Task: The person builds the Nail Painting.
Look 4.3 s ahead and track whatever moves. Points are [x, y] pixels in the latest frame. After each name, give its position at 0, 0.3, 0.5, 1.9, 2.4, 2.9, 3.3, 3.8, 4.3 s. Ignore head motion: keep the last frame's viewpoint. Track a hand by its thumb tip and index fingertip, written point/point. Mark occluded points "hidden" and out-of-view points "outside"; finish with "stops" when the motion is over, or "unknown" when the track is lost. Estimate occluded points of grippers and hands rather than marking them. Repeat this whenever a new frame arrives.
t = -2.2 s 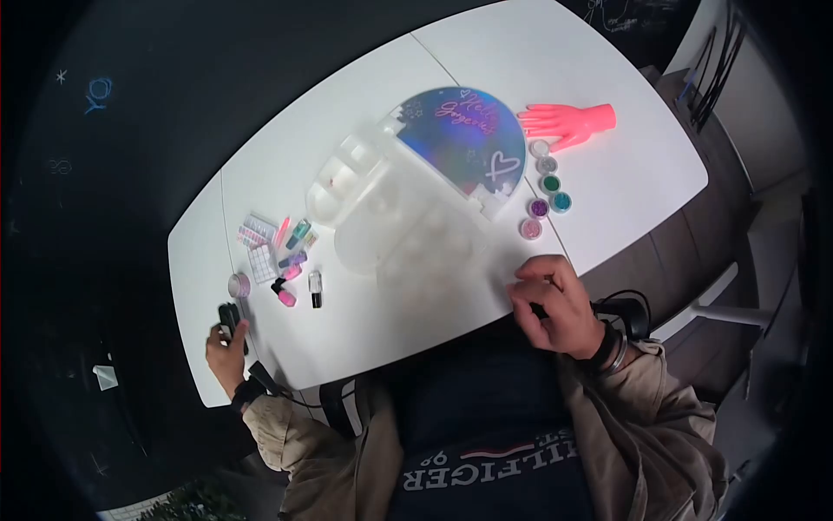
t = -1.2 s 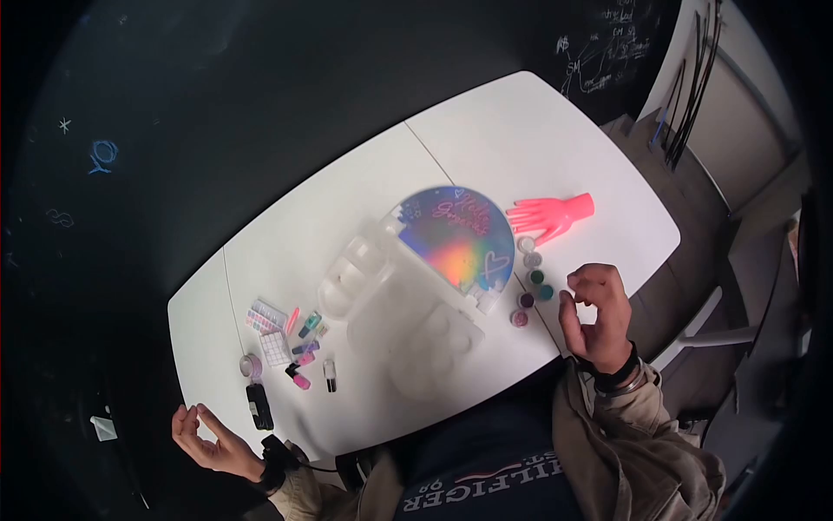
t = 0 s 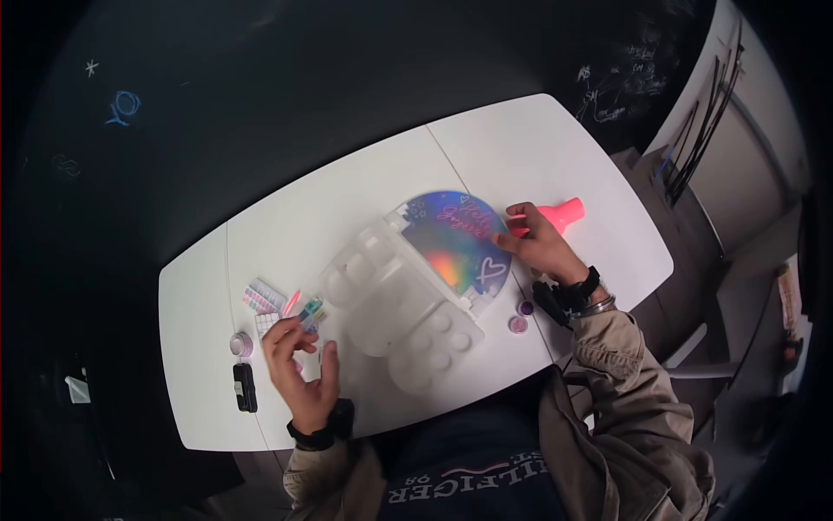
white nail station with holographic lid: [414, 283] [415, 286] [412, 290] [384, 301] [375, 291] [377, 296] [375, 297] [374, 295] [399, 310]
left hand: [326, 345]/[299, 326] [371, 348]/[365, 336] [375, 345]/[369, 334] [273, 304]/[264, 290] [355, 260]/[353, 214] [373, 246]/[380, 228] [363, 240]/[372, 235] [362, 241]/[372, 239] [369, 234]/[366, 232]
right hand: [496, 239]/[512, 215] [490, 237]/[508, 204] [485, 231]/[504, 203] [433, 303]/[435, 275] [416, 308]/[420, 282] [423, 314]/[416, 290] [416, 306]/[420, 294] [421, 314]/[418, 296] [472, 308]/[471, 272]

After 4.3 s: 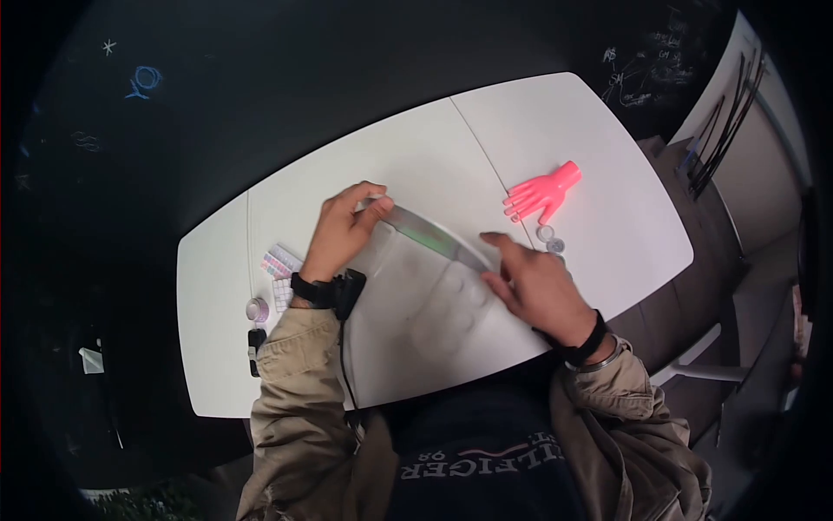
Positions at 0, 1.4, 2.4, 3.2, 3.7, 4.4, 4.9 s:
white nail station with holographic lid: [416, 276] [430, 248] stops
purple glitter jar: hidden [510, 245] [470, 229] stops
pink glitter jar: [535, 298] [535, 298] [535, 298] [535, 298] [535, 296] [498, 218] [496, 219]
left hand: [389, 198]/[387, 196] [364, 306]/[353, 293] [369, 311]/[360, 295] [373, 309]/[365, 301] stops
right hand: [490, 277]/[491, 239] [514, 258]/[510, 241] [481, 238]/[483, 231] [534, 301]/[538, 280] [535, 306]/[538, 293] [501, 219]/[498, 203] [499, 223]/[500, 223]

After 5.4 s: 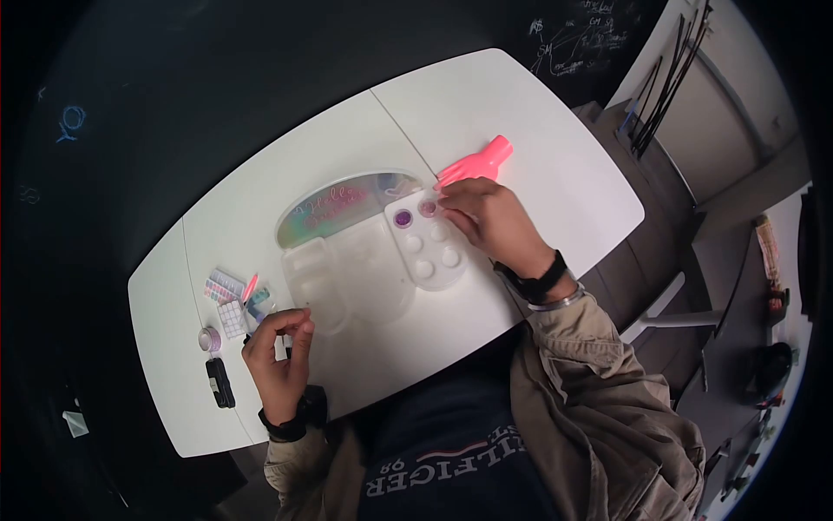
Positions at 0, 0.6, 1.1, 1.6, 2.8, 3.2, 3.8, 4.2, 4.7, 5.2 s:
green glitter jar: [496, 239] [496, 239] [496, 243] [486, 236] [414, 241] stops
left hand: [310, 323]/[302, 314] [316, 320]/[308, 314] [316, 321]/[308, 313] [321, 322]/[313, 313] [324, 323]/[306, 302] [352, 322]/[342, 308] [419, 281]/[415, 238] [420, 281]/[435, 241] [416, 283]/[437, 254] [388, 289]/[399, 267]
right hand: [448, 216]/[445, 207] [507, 256]/[511, 230] [497, 262]/[493, 236] [496, 247]/[482, 232] [434, 236]/[426, 229] [445, 238]/[444, 232] [498, 227]/[485, 214] [493, 234]/[483, 208] [490, 231]/[480, 215] [491, 232]/[489, 215]

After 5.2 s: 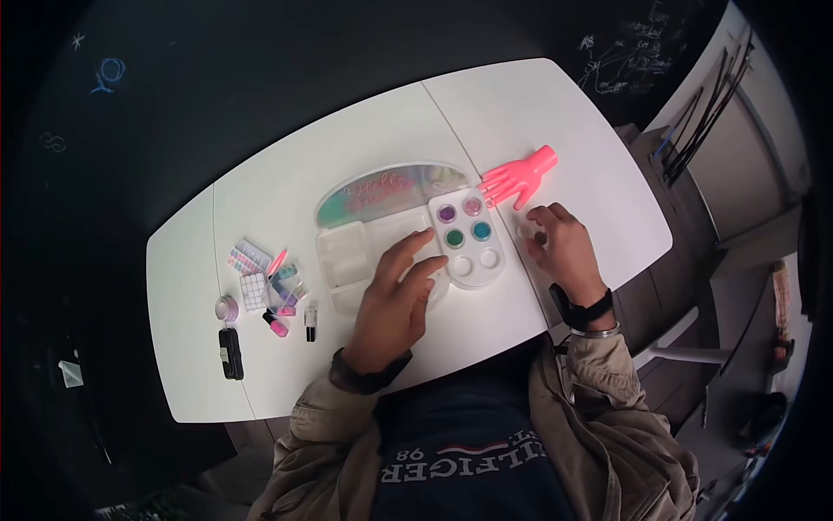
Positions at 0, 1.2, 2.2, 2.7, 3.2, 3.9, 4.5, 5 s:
silver glitter jar: [539, 237] [464, 263] stops
white glitter jar: [526, 223] [526, 223] [522, 232] [492, 256] stops
left hand: [427, 281]/[442, 260] [375, 290]/[374, 272] [348, 290]/[340, 272] [341, 295]/[332, 277] [343, 294]/[337, 276] [275, 287]/[265, 272] [214, 261]/[209, 255] [254, 242]/[228, 242]
right hand: [530, 239]/[531, 222] [457, 285]/[469, 272] [524, 240]/[527, 234] [495, 264]/[499, 252] [491, 267]/[501, 262] [544, 196]/[548, 191] [576, 243]/[580, 243] [551, 277]/[557, 282]

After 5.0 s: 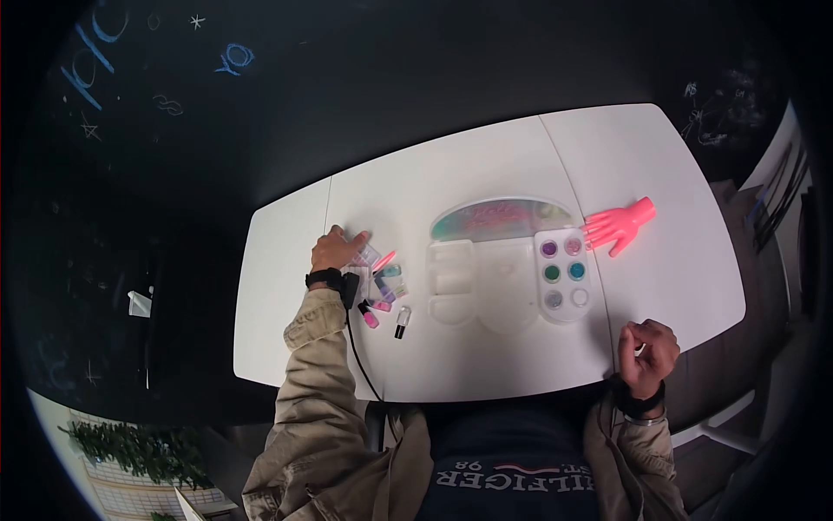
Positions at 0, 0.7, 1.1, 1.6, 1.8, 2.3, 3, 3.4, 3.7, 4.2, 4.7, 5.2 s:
clear tray of false nails: [362, 249] [352, 204] [424, 230] [443, 238] stops
clear tray of false nails: [359, 280] [359, 280] [359, 280] [359, 280] [359, 280] [359, 280] [359, 280] [359, 280] [356, 284] [349, 251] [430, 243] [435, 231]
left hand: [365, 237]/[339, 232] [365, 207]/[330, 185] [445, 240]/[405, 215] [442, 236]/[415, 224] [440, 236]/[414, 229] [435, 236]/[413, 231] [353, 233]/[335, 227] [360, 251]/[343, 246] [363, 267]/[344, 257] [365, 251]/[345, 237] [438, 247]/[422, 236] [411, 249]/[423, 238]

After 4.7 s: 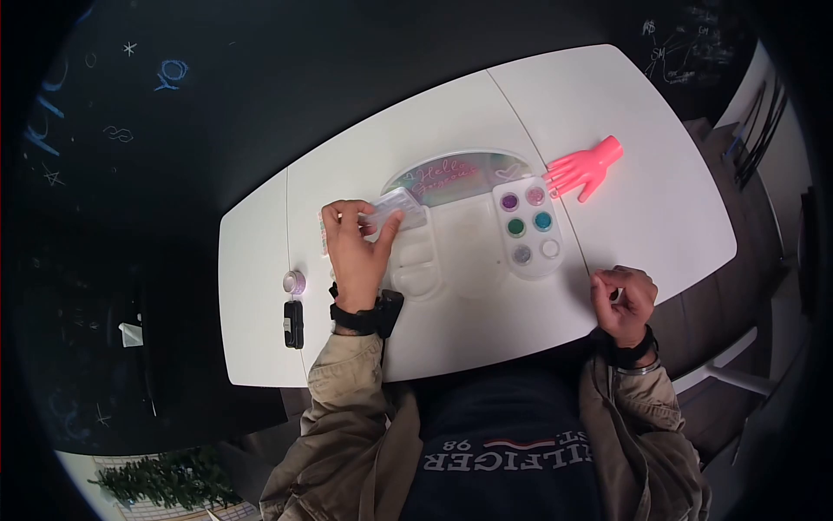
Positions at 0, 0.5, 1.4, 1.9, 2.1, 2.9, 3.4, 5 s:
colorful nail sticker sheet: [323, 234] [323, 234] [323, 234] [323, 234] [323, 234] [335, 230] [335, 235] [387, 206]
left hand: [390, 218]/[371, 210] [365, 224]/[374, 212] [375, 225]/[387, 214] [324, 217]/[327, 205] [315, 225]/[312, 211] [334, 248]/[333, 211] [325, 228]/[325, 219] [357, 209]/[362, 198]

